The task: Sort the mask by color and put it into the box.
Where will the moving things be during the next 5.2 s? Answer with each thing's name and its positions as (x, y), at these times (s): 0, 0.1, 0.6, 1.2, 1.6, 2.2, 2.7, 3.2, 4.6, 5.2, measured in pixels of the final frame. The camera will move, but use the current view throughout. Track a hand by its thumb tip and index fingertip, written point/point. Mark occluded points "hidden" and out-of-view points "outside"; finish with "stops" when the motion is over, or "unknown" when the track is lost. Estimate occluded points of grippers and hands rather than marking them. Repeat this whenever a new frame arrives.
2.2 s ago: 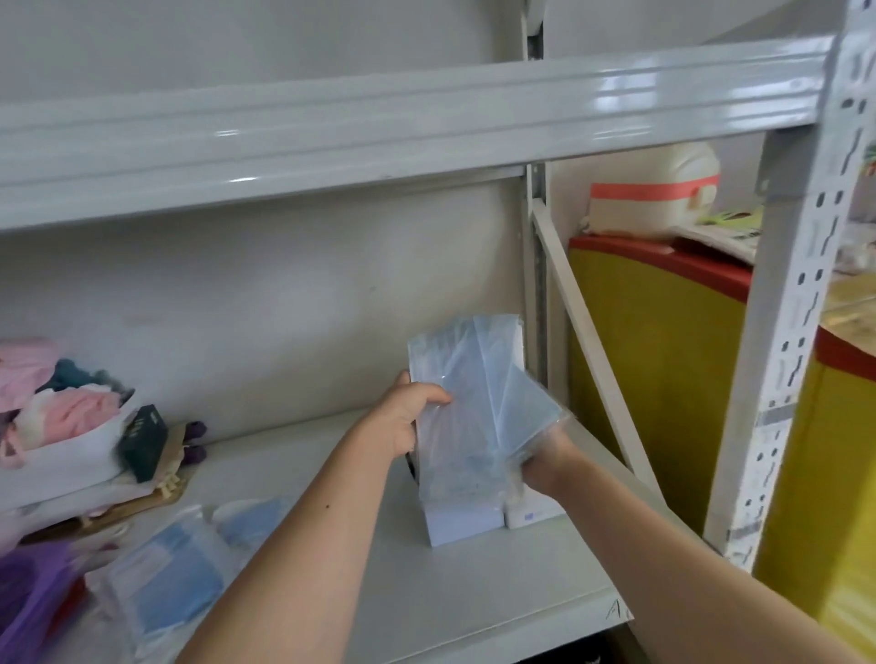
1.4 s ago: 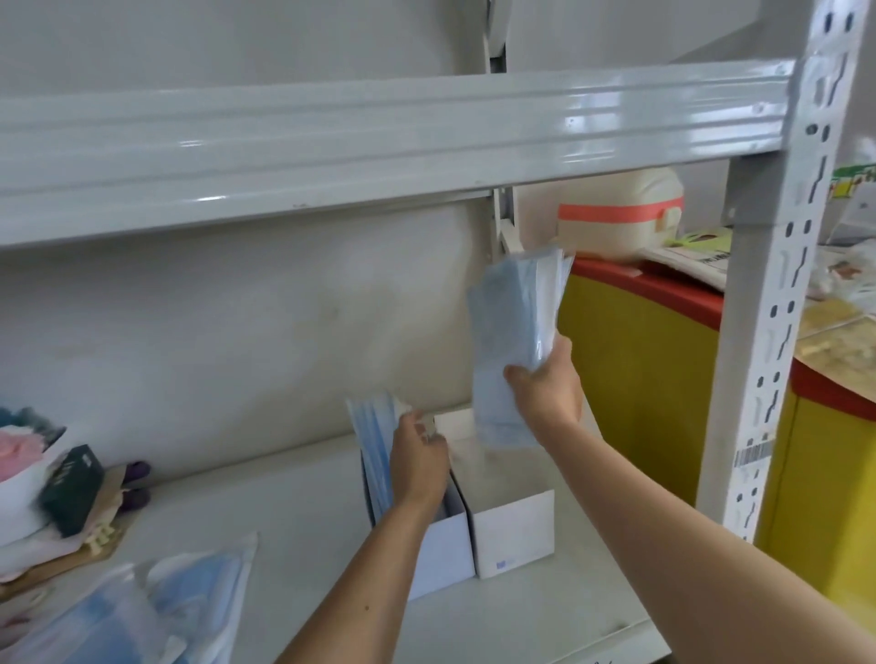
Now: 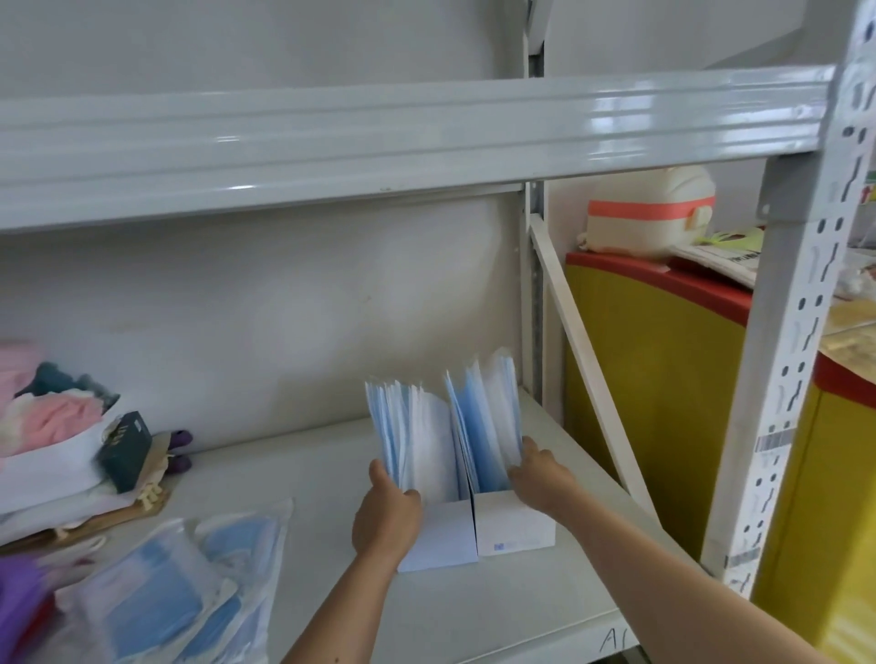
pale lavender cardboard box: (433, 520) (420, 528) (398, 548) stops
white cardboard box with blue logo: (511, 509) (498, 515) (479, 528) stops
left hand: (404, 491)/(377, 460) (386, 497)/(363, 469) (352, 471)/(354, 471) (395, 451)/(366, 448) (383, 454)/(359, 440) (401, 470)/(356, 458) (402, 470)/(368, 479) (407, 472)/(359, 490) (409, 438)/(379, 454) (340, 470)/(357, 468)
right hand: (514, 467)/(524, 435) (506, 473)/(515, 437) (444, 449)/(428, 414) (406, 442)/(412, 448) (394, 469)/(416, 414) (418, 463)/(410, 438) (417, 463)/(410, 438) (417, 463)/(410, 438) (421, 465)/(409, 440) (424, 467)/(408, 444)

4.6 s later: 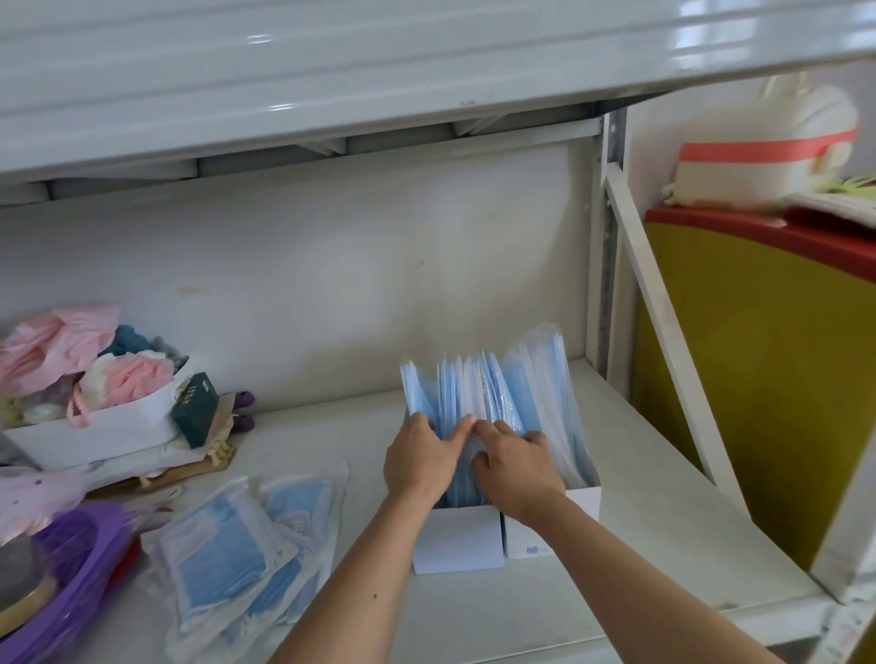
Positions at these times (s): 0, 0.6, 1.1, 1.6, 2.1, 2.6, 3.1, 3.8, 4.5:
bunch of wrapped white masks: hidden (413, 420) (426, 427) (454, 421) (477, 419) (484, 404) (494, 393) (530, 340) (553, 365)
left hand: (468, 412)/(436, 427) (397, 442)/(414, 440) (410, 438)/(413, 431) (423, 433)/(425, 405) (410, 438)/(431, 433) (424, 443)/(427, 426) (426, 441)/(424, 421) (419, 445)/(432, 434) (463, 414)/(467, 434)
right hand: (482, 442)/(468, 414) (485, 444)/(467, 418) (487, 441)/(467, 428) (454, 457)/(462, 448) (483, 438)/(487, 458) (491, 423)/(496, 434) (507, 385)/(518, 404) (556, 358)/(589, 294) (590, 384)/(555, 383)

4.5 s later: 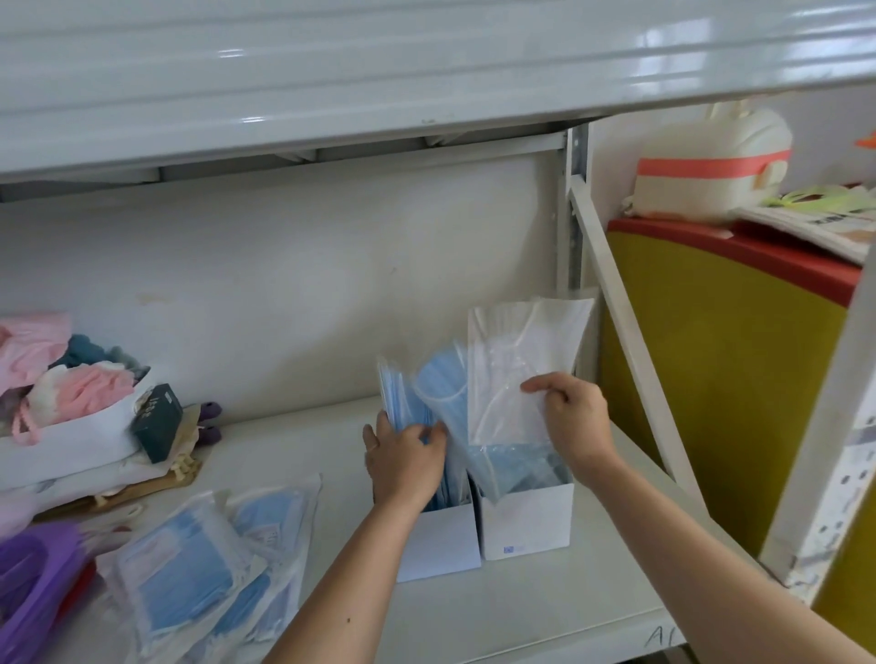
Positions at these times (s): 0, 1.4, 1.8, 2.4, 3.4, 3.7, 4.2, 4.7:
white cardboard box with blue logo: (523, 507) (523, 507) (523, 507) (523, 507) (523, 507) (523, 507) (508, 514) (511, 521)
bunch of mixed blue and white masks: (520, 463) (520, 463) (520, 463) (520, 463) (513, 412) (515, 398) (482, 425) (469, 428)
bunch of wrapped white masks: (521, 370) (561, 356) (562, 361) (530, 356) (667, 333) (677, 349) (582, 346) (508, 401)
small bunch of wrapped white masks: hidden (450, 432) (431, 434) (429, 355) (642, 332) (647, 352) (550, 352) (498, 407)
left hand: (435, 420)/(440, 439) (420, 403)/(402, 387) (422, 428)/(417, 452) (412, 366)/(406, 398) (503, 396)/(466, 385) (557, 390)/(481, 369) (473, 408)/(425, 362) (476, 405)/(434, 382)
right hand: (556, 387)/(523, 387) (573, 379)/(542, 366) (574, 386)/(543, 372) (542, 385)/(509, 374) (659, 339)/(653, 366) (662, 361)/(668, 392) (567, 359)/(564, 379) (503, 438)/(501, 369)

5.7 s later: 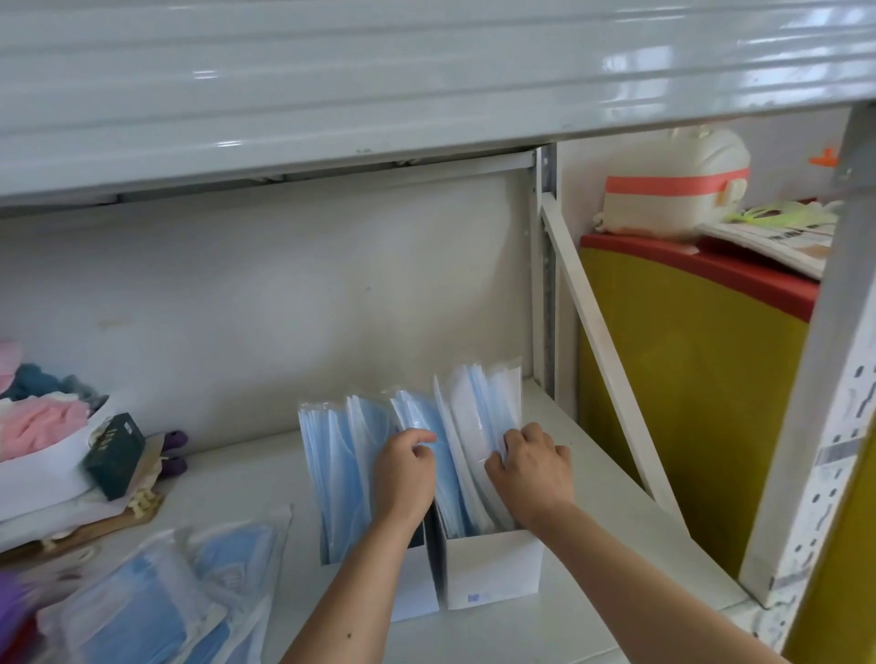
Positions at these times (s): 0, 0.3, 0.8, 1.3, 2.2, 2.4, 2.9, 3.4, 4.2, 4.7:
bunch of wrapped blue masks: (431, 455) (433, 452) (383, 402) (397, 461) hidden hidden hidden hidden hidden hidden
bunch of wrapped blue masks: (482, 418) (482, 418) (482, 418) (482, 418) (462, 435) (457, 439) (450, 448) (471, 433) (455, 445) (455, 447)
left hand: (417, 446)/(435, 434) (452, 436)/(442, 435) (387, 394)/(376, 381) (394, 454)/(401, 428) (468, 422)/(464, 413) (439, 425)/(435, 405) (410, 442)/(425, 431) (432, 421)/(437, 452) (442, 408)/(427, 456) (456, 428)/(437, 464)

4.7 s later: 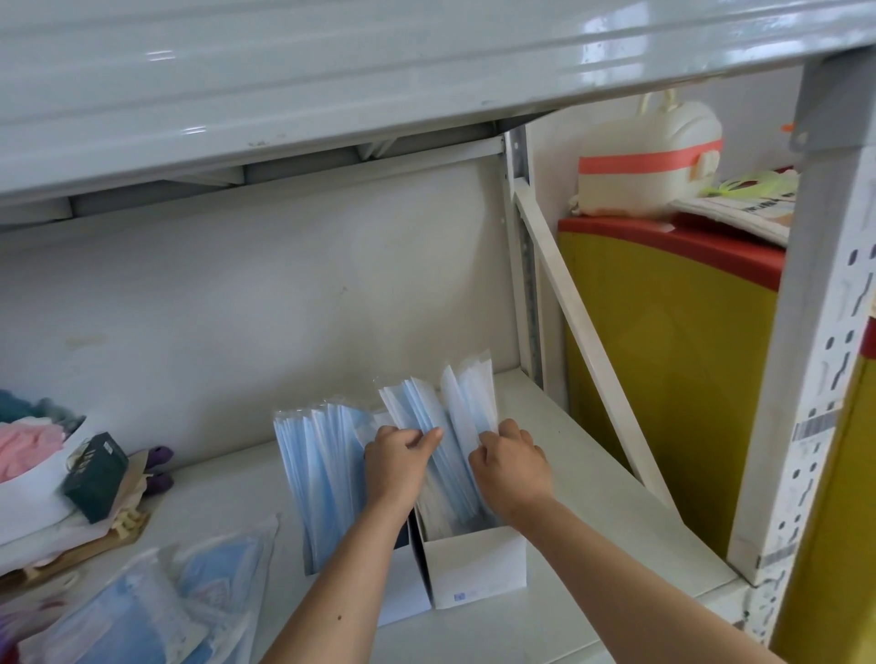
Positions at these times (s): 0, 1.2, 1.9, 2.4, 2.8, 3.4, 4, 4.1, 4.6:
bunch of wrapped blue masks: (435, 445) (342, 345) (339, 426) (335, 460) (354, 460) hidden hidden hidden hidden
single wrapped blue mask: hidden (472, 412) (472, 412) (472, 412) (472, 412) (437, 462) (266, 402) (281, 420) (301, 411)
left hand: (436, 425)/(417, 464) (300, 352)/(314, 375) (287, 412)/(293, 439) (295, 431)/(310, 410) (375, 443)/(376, 407) (397, 438)/(407, 413) (228, 399)/(236, 353) (237, 407)/(253, 370) (308, 392)/(283, 354)
right hand: (479, 437)/(478, 440) (485, 442)/(486, 438) (478, 443)/(479, 437) (478, 443)/(482, 437) (465, 445)/(473, 442) (486, 442)/(484, 388) (506, 442)/(483, 428) (503, 442)/(479, 431) (497, 444)/(477, 432)

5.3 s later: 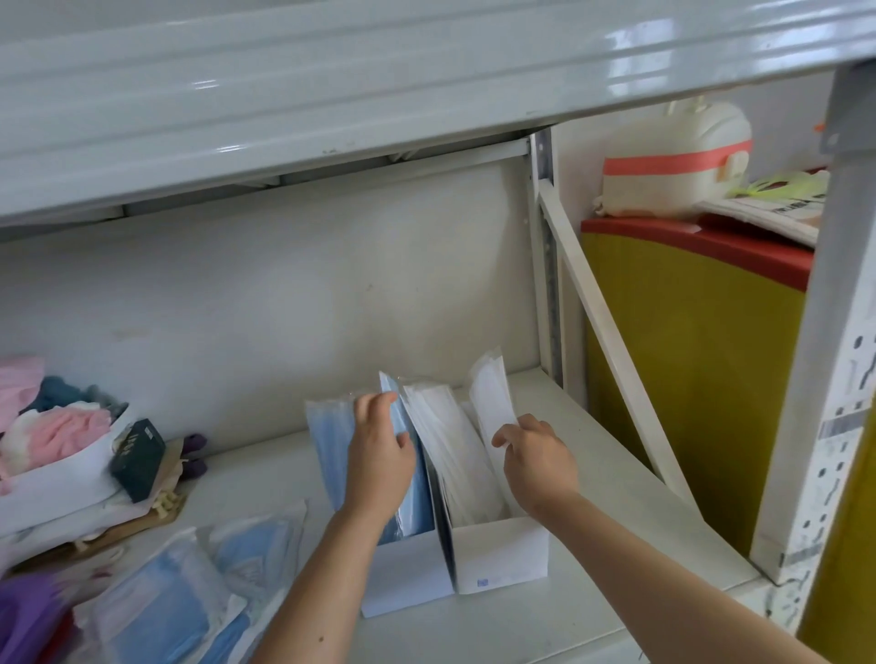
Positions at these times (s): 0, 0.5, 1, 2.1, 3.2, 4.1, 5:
pale lavender cardboard box: (404, 561) (404, 561) (425, 555) (394, 557) (425, 552) stops
white cardboard box with blue logo: (494, 538) (494, 538) (503, 532) (517, 534) (527, 528) stops
bunch of wrapped white masks: (494, 418) (466, 439) (483, 433) (472, 435) (488, 434) stops
single wrapped blue mask: (404, 452) (408, 442) (411, 434) hidden hidden hidden hidden
left hand: (397, 430)/(393, 394) (407, 439)/(408, 428) (442, 434)/(441, 402) (374, 438)/(341, 410) (348, 478)/(365, 447) (378, 476)/(374, 448) (361, 473)/(377, 463)
right hand: (515, 439)/(496, 427) (490, 450)/(475, 452) (464, 451)/(501, 419) (482, 458)/(493, 395) (426, 462)/(408, 416) (424, 462)/(414, 462) (421, 488)/(415, 459)

